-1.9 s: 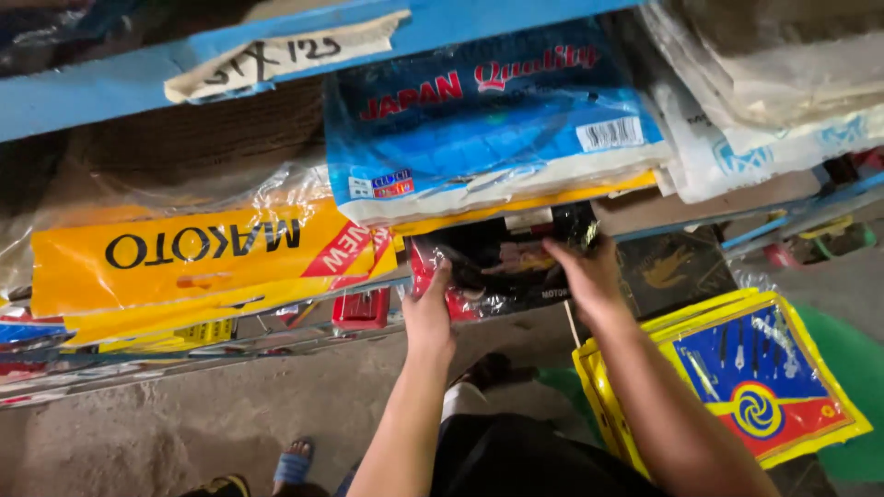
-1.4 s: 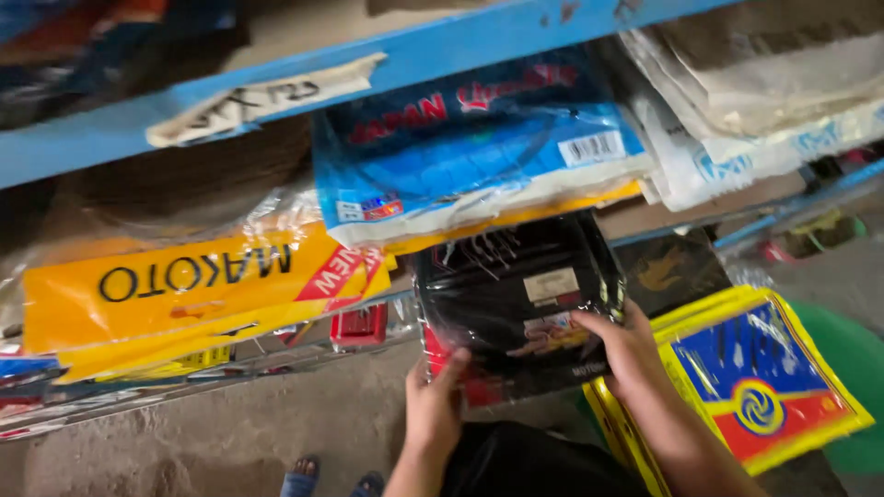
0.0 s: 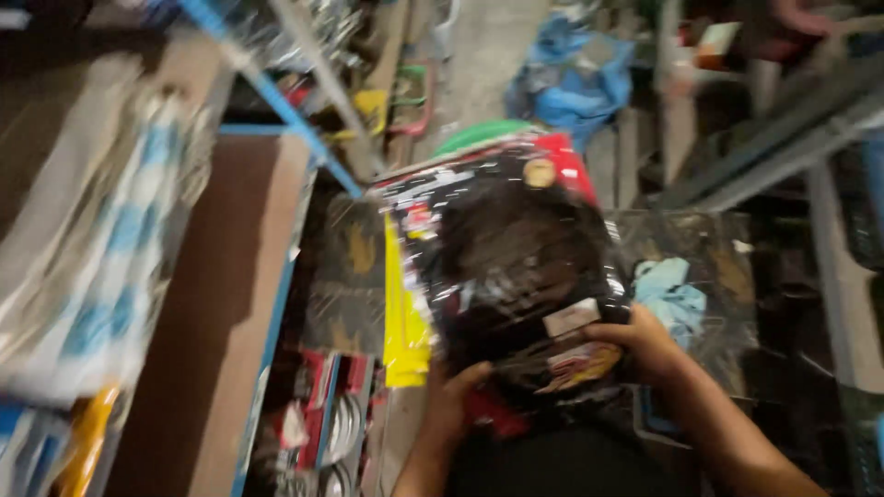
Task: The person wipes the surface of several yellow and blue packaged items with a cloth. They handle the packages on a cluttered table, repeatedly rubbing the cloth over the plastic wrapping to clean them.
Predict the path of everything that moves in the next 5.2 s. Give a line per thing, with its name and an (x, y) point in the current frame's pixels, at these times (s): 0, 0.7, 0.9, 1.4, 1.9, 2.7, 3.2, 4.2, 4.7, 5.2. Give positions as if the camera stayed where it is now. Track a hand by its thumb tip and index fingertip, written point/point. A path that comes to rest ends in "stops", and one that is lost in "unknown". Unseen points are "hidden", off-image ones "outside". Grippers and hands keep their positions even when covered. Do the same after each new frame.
stack of black motorcycle cable packages: (504, 269) (588, 269) (588, 268) (582, 264) (603, 257) stops
light blue cleaning cloth: (668, 297) (679, 295) (681, 294) (755, 258) (717, 260) (709, 271) (713, 273) (460, 270) (467, 259) (430, 299)
yellow and blue Mishiba package: (407, 297) (407, 297) (407, 297) (407, 297) (407, 297) (460, 264) (463, 267) (445, 269) (462, 269) (469, 274)
left hand: (485, 373)/(474, 336) (551, 306)/(536, 302) (548, 314)/(533, 311) (540, 316)/(524, 311) (551, 326)/(553, 303) (427, 305)/(388, 301) (407, 307)/(402, 307) (453, 301)/(429, 287) (440, 290)/(412, 288) (420, 323)/(404, 312)
right hand: (595, 335)/(590, 323) (682, 306)/(697, 315) (690, 303)/(692, 297) (795, 287)/(805, 263) (704, 293)/(728, 263) (707, 299)/(717, 280) (722, 301)/(718, 279) (478, 292)/(468, 272) (474, 282)/(463, 259) (436, 328)/(423, 306)

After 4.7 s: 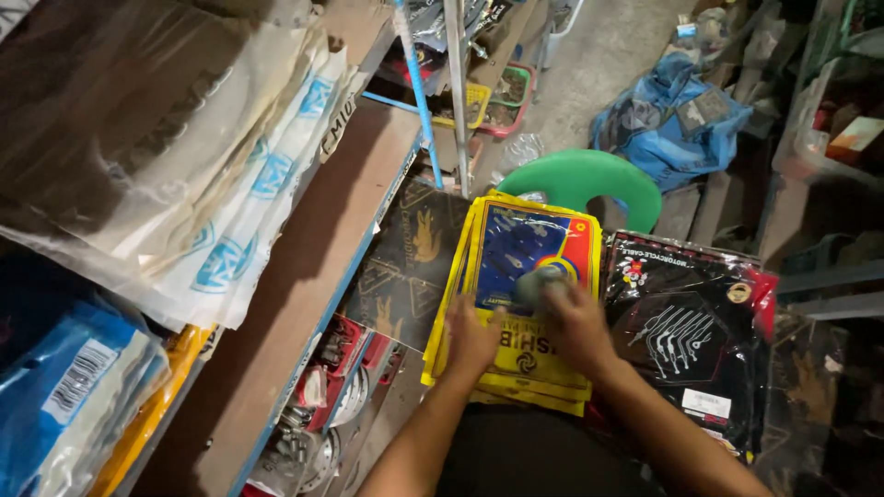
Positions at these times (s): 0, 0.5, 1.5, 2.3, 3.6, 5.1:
light blue cleaning cloth: (541, 287) (491, 314) (554, 267) (481, 247) (544, 217) (461, 253)
left hand: (505, 309)/(476, 296) (471, 331)/(458, 315) (475, 340)/(465, 332) (493, 350)/(476, 335) (478, 339)/(473, 340) (508, 363)/(490, 300)
right hand: (541, 312)/(538, 286) (488, 343)/(483, 318) (550, 286)/(556, 268) (487, 265)/(475, 246) (541, 237)/(545, 215) (465, 273)/(457, 260)

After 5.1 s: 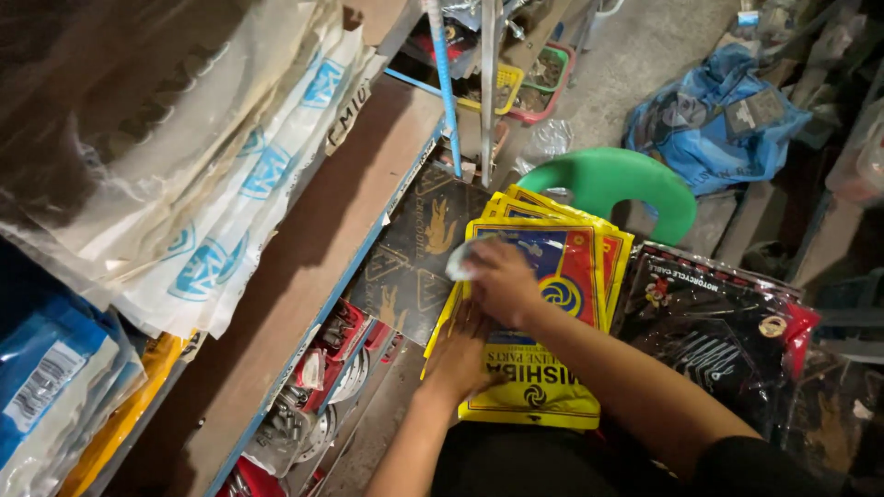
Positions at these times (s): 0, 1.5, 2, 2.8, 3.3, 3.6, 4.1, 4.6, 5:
light blue cleaning cloth: (467, 260) (488, 368) (540, 248) (558, 249) (518, 329) (556, 261) (494, 282) (513, 246) (529, 313)
left hand: (504, 380)/(492, 312) (486, 392)/(473, 314) (491, 379)/(474, 327) (521, 393)/(494, 329) (507, 390)/(492, 324) (514, 397)/(491, 326) (511, 403)/(496, 350) (512, 396)/(493, 338) (507, 391)/(491, 323)
right hand: (469, 281)/(462, 267) (497, 407)/(488, 389) (537, 277)/(528, 251) (557, 281)/(553, 247) (517, 382)/(501, 340) (556, 289)/(553, 262) (499, 300)/(492, 291) (517, 265)/(514, 245) (528, 341)/(522, 314)

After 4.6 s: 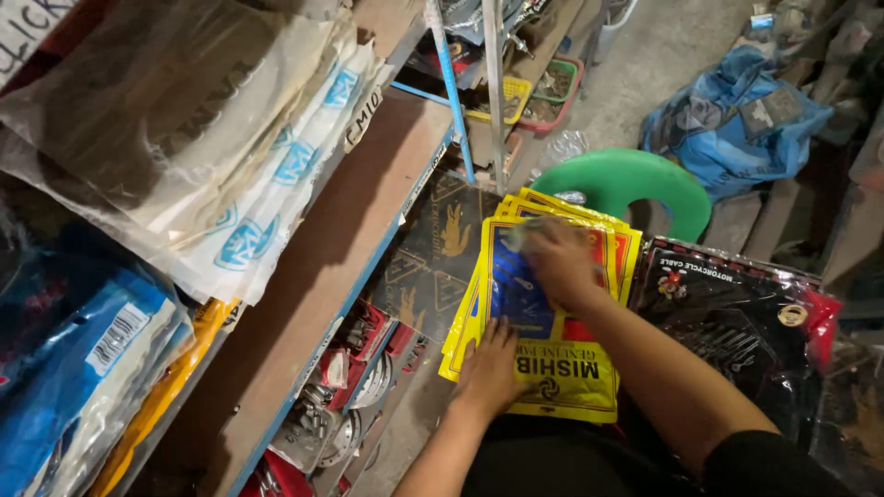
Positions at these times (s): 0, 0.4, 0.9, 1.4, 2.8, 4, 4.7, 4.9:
light blue cleaning cloth: (525, 237) (545, 301) (589, 245) (577, 284) (519, 370) (541, 317) stops
yellow and blue Mishiba package: (550, 318) (550, 311) (556, 317) (548, 317) (553, 314) (538, 316) (528, 316) (532, 311)
left hand: (535, 383)/(512, 327) (530, 379)/(509, 314) (514, 366)/(510, 318) (528, 368)/(501, 308) (500, 342)/(496, 308) (515, 355)/(507, 322) (540, 361)/(503, 317) (540, 356)/(504, 314)
right hand: (530, 255)/(526, 236) (546, 328)/(539, 302) (591, 271)/(586, 249) (584, 312)/(580, 290) (531, 395)/(512, 381) (542, 338)/(539, 325) (558, 329)/(546, 317) (558, 336)/(540, 323)

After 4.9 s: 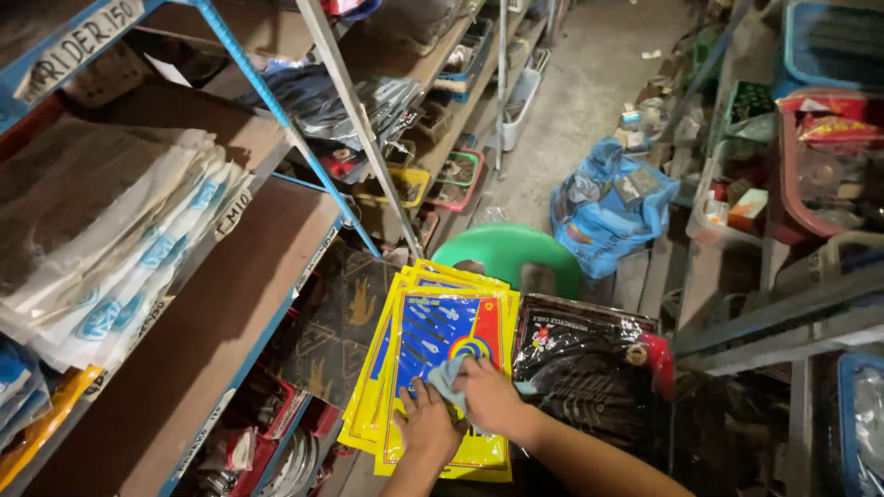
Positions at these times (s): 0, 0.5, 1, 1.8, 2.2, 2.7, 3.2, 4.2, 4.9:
light blue cleaning cloth: (452, 378) (462, 360) (481, 339) (456, 344) (486, 295) (465, 305) (441, 327) (447, 390) (467, 408)
yellow and blue Mishiba package: (449, 378) (447, 381) (463, 379) (466, 376) (474, 370) (475, 385) (480, 386) (470, 386) (470, 374)
left hand: (463, 423)/(425, 385) (463, 422)/(426, 387) (465, 423)/(421, 375) (468, 422)/(426, 362) (463, 418)/(433, 370) (470, 436)/(435, 388) (463, 449)/(440, 385) (415, 402)/(395, 370) (432, 399)/(431, 379)
right hand: (473, 400)/(455, 389) (479, 382)/(464, 366) (497, 358)/(487, 341) (472, 372)/(463, 350) (492, 314)/(495, 291) (477, 321)/(470, 311) (450, 359)/(429, 336) (446, 422)/(429, 415) (445, 455)/(441, 457)

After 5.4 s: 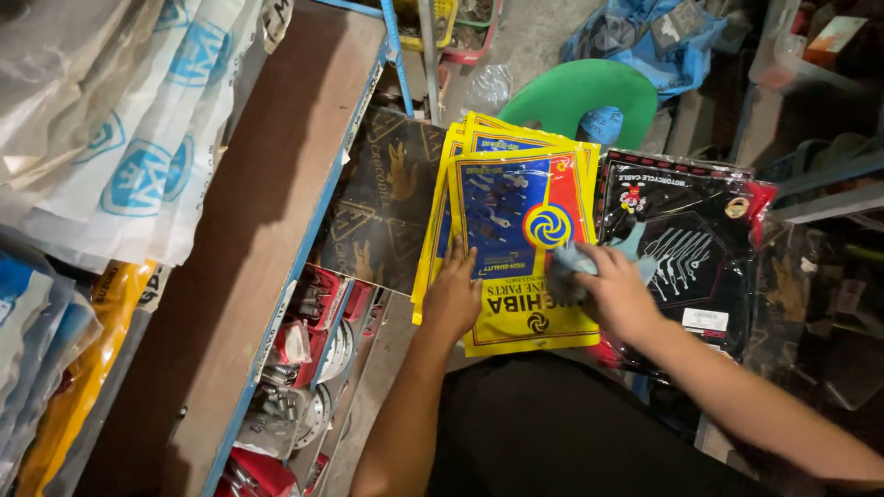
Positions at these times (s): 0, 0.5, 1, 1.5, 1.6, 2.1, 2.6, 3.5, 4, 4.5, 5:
light blue cleaning cloth: (577, 268) (574, 220) (517, 232) (481, 228) (510, 191) (481, 192) (543, 217) (503, 209) (504, 251) (527, 276) (512, 252)
left hand: (477, 284)/(473, 250) (477, 287)/(473, 253) (490, 304)/(468, 237) (488, 310)/(464, 242) (490, 310)/(474, 245) (492, 309)/(488, 267) (491, 307)/(468, 244) (494, 313)/(470, 252) (529, 307)/(496, 242) (512, 281)/(522, 276) (490, 242)/(512, 242)
right hand: (583, 300)/(574, 285) (580, 246)/(568, 224) (528, 252)/(516, 244) (491, 259)/(479, 248) (529, 203)/(529, 197) (487, 227)/(469, 198) (538, 244)/(525, 233) (518, 235)/(537, 220) (521, 276)/(531, 265) (528, 284)/(519, 248) (512, 298)/(506, 277)

